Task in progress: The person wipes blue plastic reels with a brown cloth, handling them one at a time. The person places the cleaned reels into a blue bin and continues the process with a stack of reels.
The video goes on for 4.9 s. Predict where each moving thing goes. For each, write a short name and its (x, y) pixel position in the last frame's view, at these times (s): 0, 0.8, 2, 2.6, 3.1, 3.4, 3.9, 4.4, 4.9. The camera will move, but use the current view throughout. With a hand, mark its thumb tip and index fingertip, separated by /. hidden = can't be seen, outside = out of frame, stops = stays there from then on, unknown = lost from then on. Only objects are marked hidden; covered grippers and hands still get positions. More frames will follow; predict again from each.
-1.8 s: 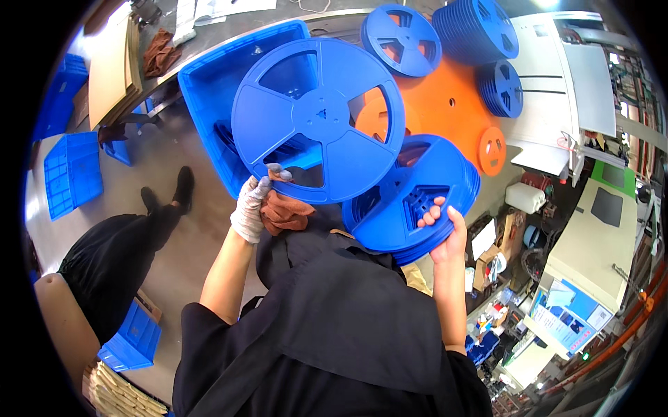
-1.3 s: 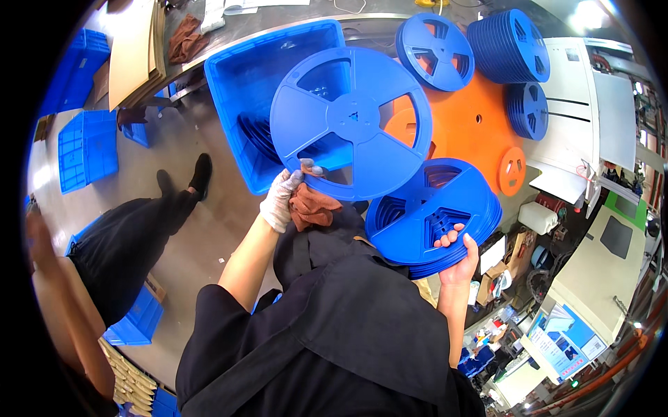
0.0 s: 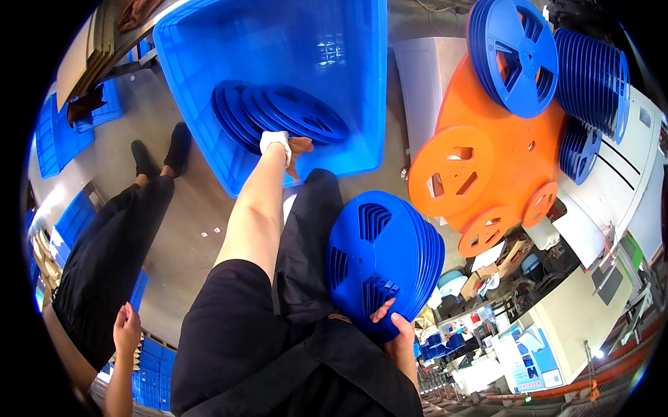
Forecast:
brown cloth: (299, 149) (267, 151) hidden hidden hidden (452, 285) (482, 368) (428, 367) (341, 373)
stack of blue reels: (382, 264) (375, 271) (433, 355) (438, 325) (441, 330) (454, 357) (456, 371) (433, 380) (398, 389)
blue plastic reel: hidden hidden hidden hidden hidden hidden (456, 372) (434, 380) (401, 388)
left hand: (284, 133)/(279, 137) (250, 137)/(248, 134) (345, 240)/(340, 235) (454, 255)/(451, 249) (459, 252)/(456, 247) (453, 288)/(458, 280) (460, 373)/(468, 373) (409, 369)/(421, 373) (324, 374)/(353, 378)
right hand: (394, 316)/(388, 303) (382, 320)/(378, 306) (414, 364)/(415, 359) (446, 339)/(448, 327) (452, 344)/(448, 329) (443, 365)/(444, 361) (437, 392)/(436, 389) (431, 397)/(424, 392) (429, 406)/(419, 402)

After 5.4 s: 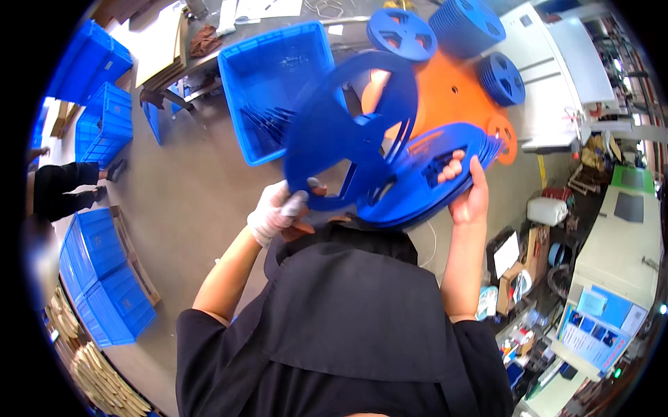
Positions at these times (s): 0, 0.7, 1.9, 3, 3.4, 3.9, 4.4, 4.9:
brown cloth: (303, 217) (310, 164) (293, 127) (357, 81) (346, 74) (284, 88) (278, 109) (314, 124)
stack of blue reels: (426, 177) (435, 147) (381, 92) (424, 72) (439, 65) (425, 89) (407, 109) (379, 96)
blue plastic reel: (353, 132) (331, 84) (309, 115) (309, 115) (309, 115) hidden hidden hidden
blue plastic reel: hidden hidden (370, 78) (421, 60) (404, 51) (334, 34) (300, 59) (309, 104)
left hand: (307, 195)/(313, 186) (295, 132)/(302, 130) (286, 115)/(291, 121) (342, 109)/(368, 90) (340, 96)/(357, 78) (283, 68)/(294, 71) (274, 86)/(281, 88) (311, 118)/(313, 120)
right hand: (476, 157)/(458, 154) (467, 147)/(458, 146) (435, 87)/(413, 97) (502, 89)/(478, 86) (473, 46)/(451, 47) (463, 79)/(447, 82) (448, 106)/(430, 110) (422, 94)/(404, 107)

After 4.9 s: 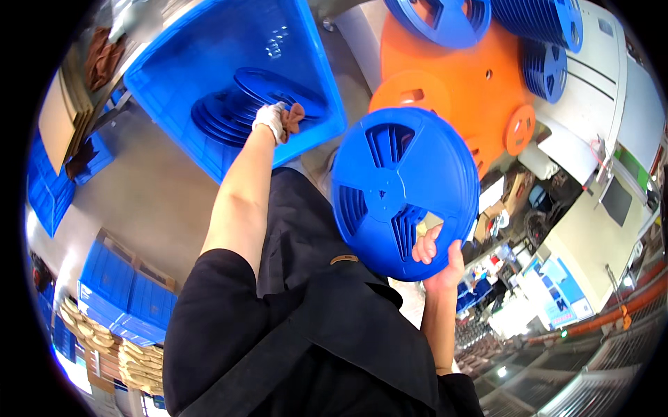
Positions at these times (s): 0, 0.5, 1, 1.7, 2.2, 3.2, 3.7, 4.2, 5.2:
brown cloth: (292, 118) (254, 131) (424, 169) (322, 209) (291, 259) (292, 128) (247, 151) (430, 229) hidden
stack of blue reels: (404, 194) (423, 197) (444, 227) (481, 210) (466, 204) (365, 191) (409, 187) (427, 233) (478, 249)
blue plastic reel: (395, 194) (425, 199) (445, 232) (472, 193) (318, 133) (278, 93) (274, 97) stops
blue plastic reel: hidden hidden hidden hidden hidden (350, 196) (410, 196) (434, 263) (467, 293)
left hand: (287, 110)/(290, 112) (237, 112)/(243, 104) (435, 207)/(456, 192) (365, 228)/(384, 212) (263, 237)/(274, 208) (279, 115)/(279, 114) (231, 136)/(231, 125) (441, 260)/(468, 257) (350, 256)/(371, 249)
right hand: (464, 240)/(436, 235) (509, 258)/(488, 255) (518, 272)/(490, 269) (565, 220)/(539, 210) (518, 208)/(493, 200) (402, 227)/(386, 220) (497, 240)/(476, 231) (509, 272)/(484, 273) (561, 258)/(534, 248)

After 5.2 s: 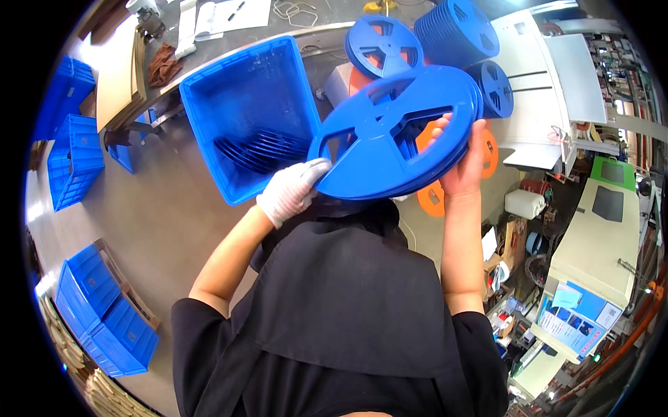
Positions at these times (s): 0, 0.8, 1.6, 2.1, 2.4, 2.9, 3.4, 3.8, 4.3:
brown cloth: hidden (269, 177) (292, 143) (266, 159) (278, 114) (313, 118) (288, 146) (287, 159) (286, 174)
stack of blue reels: (407, 136) (405, 157) (366, 181) (368, 155) (359, 146) (375, 140) (385, 119) (423, 120) hidden
blue plastic reel: (390, 128) (295, 91) (275, 110) (277, 128) (277, 128) (277, 128) (277, 128) (277, 128) hidden
blue plastic reel: hidden hidden (353, 166) (361, 144) (357, 139) (372, 138) (384, 114) (379, 100) (302, 87)
left hand: (316, 184)/(330, 165) (257, 148)/(267, 146) (279, 129)/(281, 130) (253, 143)/(265, 145) (272, 112)/(269, 103) (340, 135)/(349, 117) (289, 153)/(299, 124) (316, 164)/(324, 146) (266, 150)/(280, 150)
right hand: (484, 122)/(448, 116) (441, 153)/(422, 156) (391, 201)/(387, 197) (431, 171)/(415, 171) (435, 162)/(419, 164) (449, 163)/(432, 166) (469, 138)/(451, 134) (479, 97)/(447, 88) (478, 145)/(457, 140)

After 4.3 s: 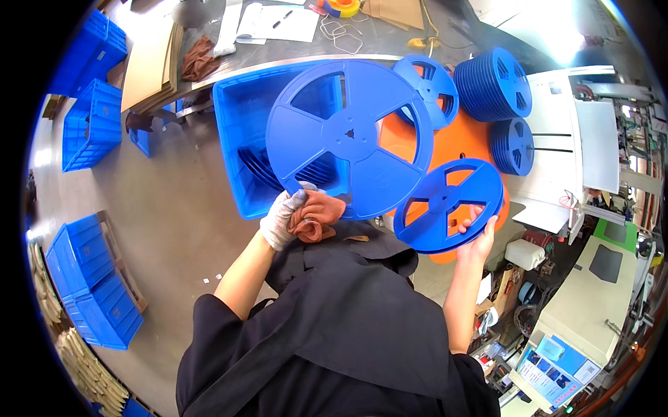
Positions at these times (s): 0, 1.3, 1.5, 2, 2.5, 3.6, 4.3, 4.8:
brown cloth: (316, 216) (299, 188) (302, 151) (395, 156) (340, 149) (326, 215) (294, 177) (311, 176)
blue plastic reel: (350, 137) (308, 141) (308, 141) (308, 141) hidden hidden hidden hidden
blue plastic reel: (448, 204) (401, 213) (404, 203) (398, 199) (409, 193) (376, 145) (287, 143) (305, 149)
left hand: (301, 189)/(314, 190) (294, 170)/(300, 173) (297, 141)/(302, 138) (394, 188)/(411, 172) (325, 167)/(340, 150) (313, 183)/(323, 187) (278, 157)/(285, 162) (301, 162)/(306, 166)
right hand: (497, 216)/(479, 208) (456, 250)/(436, 240) (462, 249)/(447, 244) (465, 245)/(448, 247) (481, 233)/(464, 229) (479, 224)/(473, 216) (414, 212)/(406, 210) (395, 142)/(400, 138)

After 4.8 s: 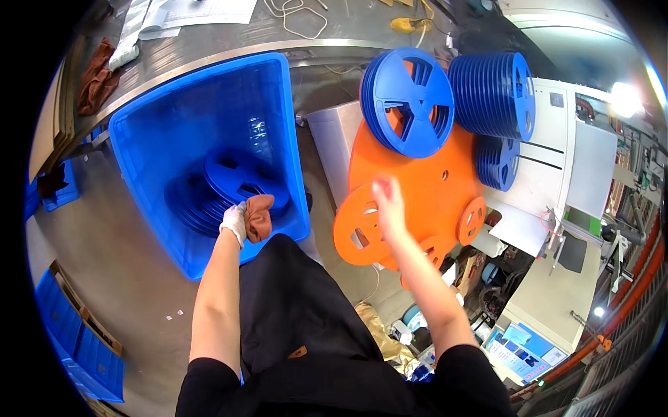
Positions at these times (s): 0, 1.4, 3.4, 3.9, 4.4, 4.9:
brown cloth: (258, 217) (309, 288) (294, 284) (297, 302) (272, 366) (260, 304)
blue plastic reel: (246, 178) hidden (254, 284) (254, 284) hidden hidden
short stack of blue reels: (408, 102) (394, 308) (421, 332) (437, 343) (444, 313) (431, 307)
blue plastic reel: hidden (389, 290) (416, 308) (425, 314) (307, 276) (244, 234)
left hand: (243, 199)/(251, 203) (275, 266)/(295, 273) (279, 297)/(292, 283) (309, 335)/(328, 320) (266, 350)/(273, 326) (248, 281)/(247, 273)
right hand: (373, 186)/(378, 175) (508, 298)/(487, 306) (489, 330)/(469, 340) (528, 325)/(496, 326) (497, 293)/(478, 287) (473, 296)/(455, 291)

